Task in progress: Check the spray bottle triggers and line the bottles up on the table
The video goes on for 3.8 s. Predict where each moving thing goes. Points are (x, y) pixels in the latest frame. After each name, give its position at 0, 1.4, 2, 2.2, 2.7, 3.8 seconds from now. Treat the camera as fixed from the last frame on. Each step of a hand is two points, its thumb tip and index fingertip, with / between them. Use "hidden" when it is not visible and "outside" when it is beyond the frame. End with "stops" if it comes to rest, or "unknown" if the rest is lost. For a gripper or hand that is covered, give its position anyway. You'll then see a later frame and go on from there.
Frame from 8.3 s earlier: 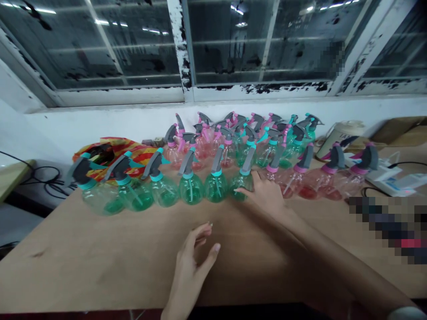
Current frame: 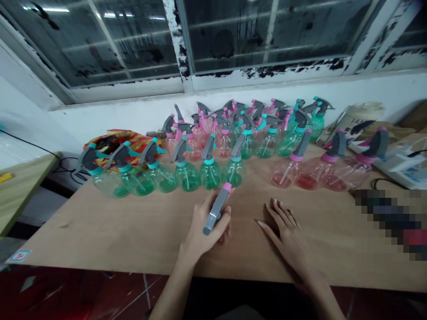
pink spray bottle with grey trigger: (220, 218) hidden (229, 222) (247, 223) (259, 214) (262, 163)
right hand: (262, 227)/(267, 206) (262, 227)/(267, 206) (245, 246)/(249, 212) (239, 253)/(247, 217) (260, 232)/(264, 209) (257, 174)/(271, 165)

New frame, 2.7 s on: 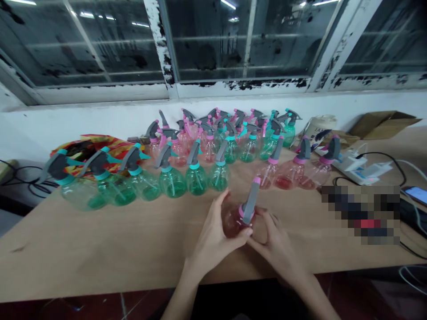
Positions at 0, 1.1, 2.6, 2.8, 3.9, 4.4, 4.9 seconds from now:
pink spray bottle with grey trigger: (243, 215) (245, 167) stops
pink spray bottle with grey trigger: (271, 167) (271, 167) (259, 204) (240, 217) (207, 232) (208, 225) hidden
left hand: (247, 232)/(227, 192) (194, 235)/(193, 223) (242, 224)/(236, 203) (247, 226)/(233, 193) (215, 214)/(215, 222) (219, 212)/(218, 197) unknown
right hand: (245, 233)/(248, 210) (241, 178)/(253, 169) (251, 213)/(263, 207) (234, 228)/(243, 219) (249, 228)/(253, 208) stops

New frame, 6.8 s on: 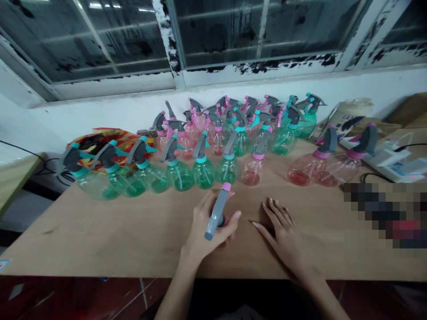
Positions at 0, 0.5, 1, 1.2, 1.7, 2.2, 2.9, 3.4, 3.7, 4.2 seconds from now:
pink spray bottle with grey trigger: hidden (220, 220) (221, 219) (222, 220) (223, 222) (225, 222) (225, 224) (232, 232) (238, 233) (252, 231)
right hand: (257, 226)/(264, 204) (257, 227)/(263, 204) (257, 227)/(263, 204) (257, 227)/(263, 204) (257, 226)/(263, 205) (257, 226)/(264, 205) (257, 226)/(264, 205) (257, 226)/(263, 205) (257, 234)/(258, 207) (243, 261)/(251, 216)

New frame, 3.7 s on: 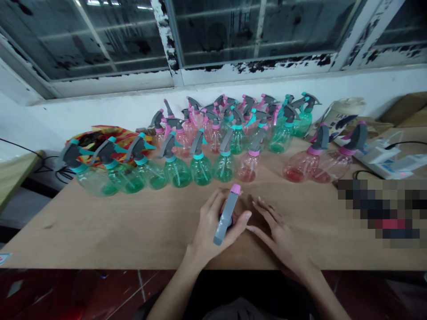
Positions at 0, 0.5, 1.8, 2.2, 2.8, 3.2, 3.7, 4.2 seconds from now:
pink spray bottle with grey trigger: (230, 221) (244, 222) (284, 174) (279, 158) stops
pink spray bottle with grey trigger: (306, 160) (306, 160) (306, 160) (306, 160) (306, 160) (305, 158) (311, 170) (266, 210)
left hand: (248, 213)/(245, 196) (266, 220)/(257, 196) (232, 231)/(234, 213) (237, 235)/(236, 214) (237, 236)/(236, 214) (236, 235)/(236, 212) (235, 231)/(236, 212) (238, 233)/(233, 205)
right hand: (252, 228)/(252, 203) (237, 253)/(246, 210) (275, 186)/(286, 170) (274, 169)/(286, 163) (295, 166)/(300, 159) (304, 158)/(316, 148) (306, 172)/(316, 164) (252, 222)/(269, 208)

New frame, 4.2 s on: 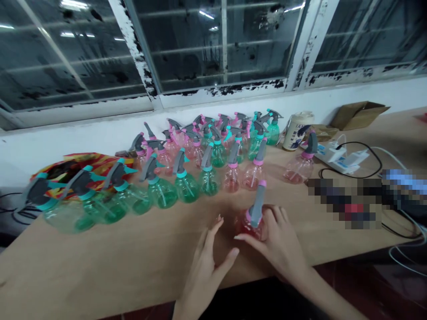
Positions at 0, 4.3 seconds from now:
right hand: (240, 234)/(254, 216) (242, 235)/(245, 215)

